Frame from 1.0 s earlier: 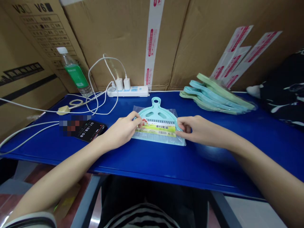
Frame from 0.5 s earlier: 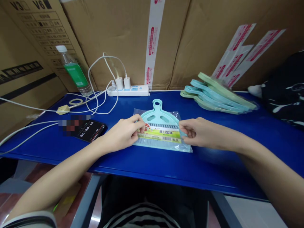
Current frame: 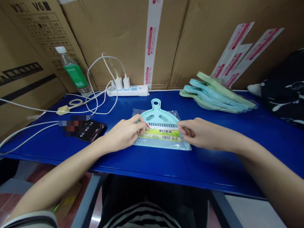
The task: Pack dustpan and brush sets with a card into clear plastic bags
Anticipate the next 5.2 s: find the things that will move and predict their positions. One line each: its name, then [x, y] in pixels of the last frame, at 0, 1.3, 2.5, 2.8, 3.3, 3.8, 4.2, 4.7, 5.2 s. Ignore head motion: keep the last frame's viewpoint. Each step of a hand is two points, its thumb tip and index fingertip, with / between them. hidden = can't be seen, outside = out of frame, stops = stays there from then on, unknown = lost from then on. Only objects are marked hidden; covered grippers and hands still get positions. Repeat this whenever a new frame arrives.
left hand: [132, 131]/[140, 136] [146, 137]/[158, 136] [145, 135]/[155, 136] [138, 133]/[147, 137] [127, 127]/[137, 137] [128, 128]/[133, 136] [131, 129]/[133, 133] [139, 130]/[134, 131] [140, 129]/[134, 131]
right hand: [185, 135]/[189, 136] [162, 133]/[167, 132] [166, 134]/[171, 133] [172, 133]/[178, 132] [179, 134]/[185, 132] [184, 136]/[187, 133] [182, 133]/[188, 133] [177, 128]/[185, 129] [173, 129]/[180, 130]

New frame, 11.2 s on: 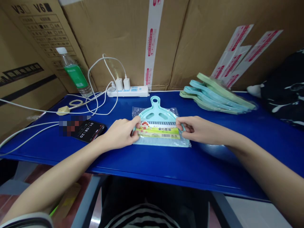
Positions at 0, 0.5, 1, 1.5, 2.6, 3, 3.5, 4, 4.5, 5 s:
left hand: [133, 134]/[137, 129] [134, 134]/[137, 129] [134, 133]/[137, 129] [145, 134]/[137, 130] [144, 134]/[137, 131] [144, 133]/[138, 131] [144, 134]/[137, 131] [138, 132]/[137, 131] [137, 134]/[138, 131] [139, 128]/[138, 131]
right hand: [183, 134]/[183, 132] [181, 134]/[182, 133] [179, 132]/[181, 133] [178, 132]/[181, 133] [178, 132]/[181, 133] [178, 132]/[181, 133] [178, 132]/[181, 133] [182, 134]/[182, 133] [180, 130]/[180, 131] [179, 123]/[179, 124]

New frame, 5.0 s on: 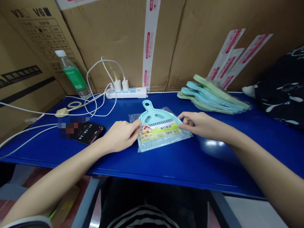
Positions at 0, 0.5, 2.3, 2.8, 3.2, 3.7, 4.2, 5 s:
light blue dustpan and brush set with card in clear bag: [156, 125] [153, 122] [140, 112] [140, 112] [137, 111] [132, 111] [133, 111] [132, 113]
stack of bagged blue and green dustpan sets: [214, 97] [214, 97] hidden hidden hidden [181, 110] [179, 109] [178, 110]
left hand: [137, 129]/[137, 132] [142, 142]/[146, 146] [138, 129]/[141, 131] [139, 129]/[141, 131] [135, 129]/[138, 129] [132, 127]/[135, 127] [138, 128]/[137, 130] [143, 140]/[135, 143]
right hand: [177, 124]/[177, 125] [179, 116]/[170, 110] unknown

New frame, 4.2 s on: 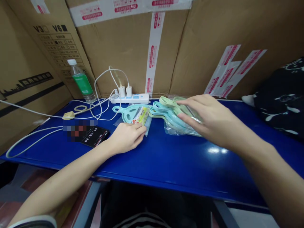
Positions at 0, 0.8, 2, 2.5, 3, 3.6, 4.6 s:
light blue dustpan and brush set with card in clear bag: [136, 116] [136, 118] [136, 118] [136, 118] [136, 118] [135, 115] [130, 113]
left hand: [142, 133]/[140, 135] [146, 145]/[138, 147] [145, 147]/[139, 147] [145, 147]/[139, 147] [145, 145]/[140, 145] [138, 133]/[139, 135] [129, 129]/[134, 132]
right hand: [177, 113]/[174, 108] [155, 146]/[162, 150] [158, 142]/[162, 147] [156, 144]/[163, 149] [157, 144]/[162, 150] [169, 132]/[161, 116] [180, 124]/[176, 107]

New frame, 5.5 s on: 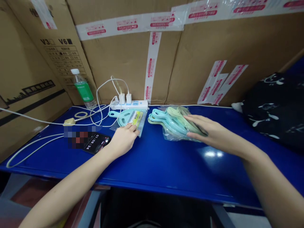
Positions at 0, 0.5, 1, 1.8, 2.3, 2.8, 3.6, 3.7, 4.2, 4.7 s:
light blue dustpan and brush set with card in clear bag: [131, 119] [131, 120] [131, 120] [131, 120] [133, 121] [141, 128] [146, 133] stops
stack of bagged blue and green dustpan sets: [178, 124] [177, 123] [182, 121] [200, 116] [204, 114] stops
left hand: [132, 134]/[136, 136] [159, 144]/[159, 131] [175, 146]/[176, 136] [164, 133]/[165, 127] [132, 136]/[139, 132] [143, 146]/[150, 143] [154, 153]/[158, 153] [154, 152]/[158, 153] [153, 153]/[158, 153] [155, 151]/[159, 152]
right hand: [184, 133]/[180, 117] [178, 138]/[179, 113] [188, 131]/[185, 112] [199, 124]/[205, 103] [165, 140]/[156, 134] [153, 136]/[162, 142] [163, 140]/[163, 139] [162, 141]/[163, 140] [158, 137]/[158, 141] [162, 135]/[161, 142]

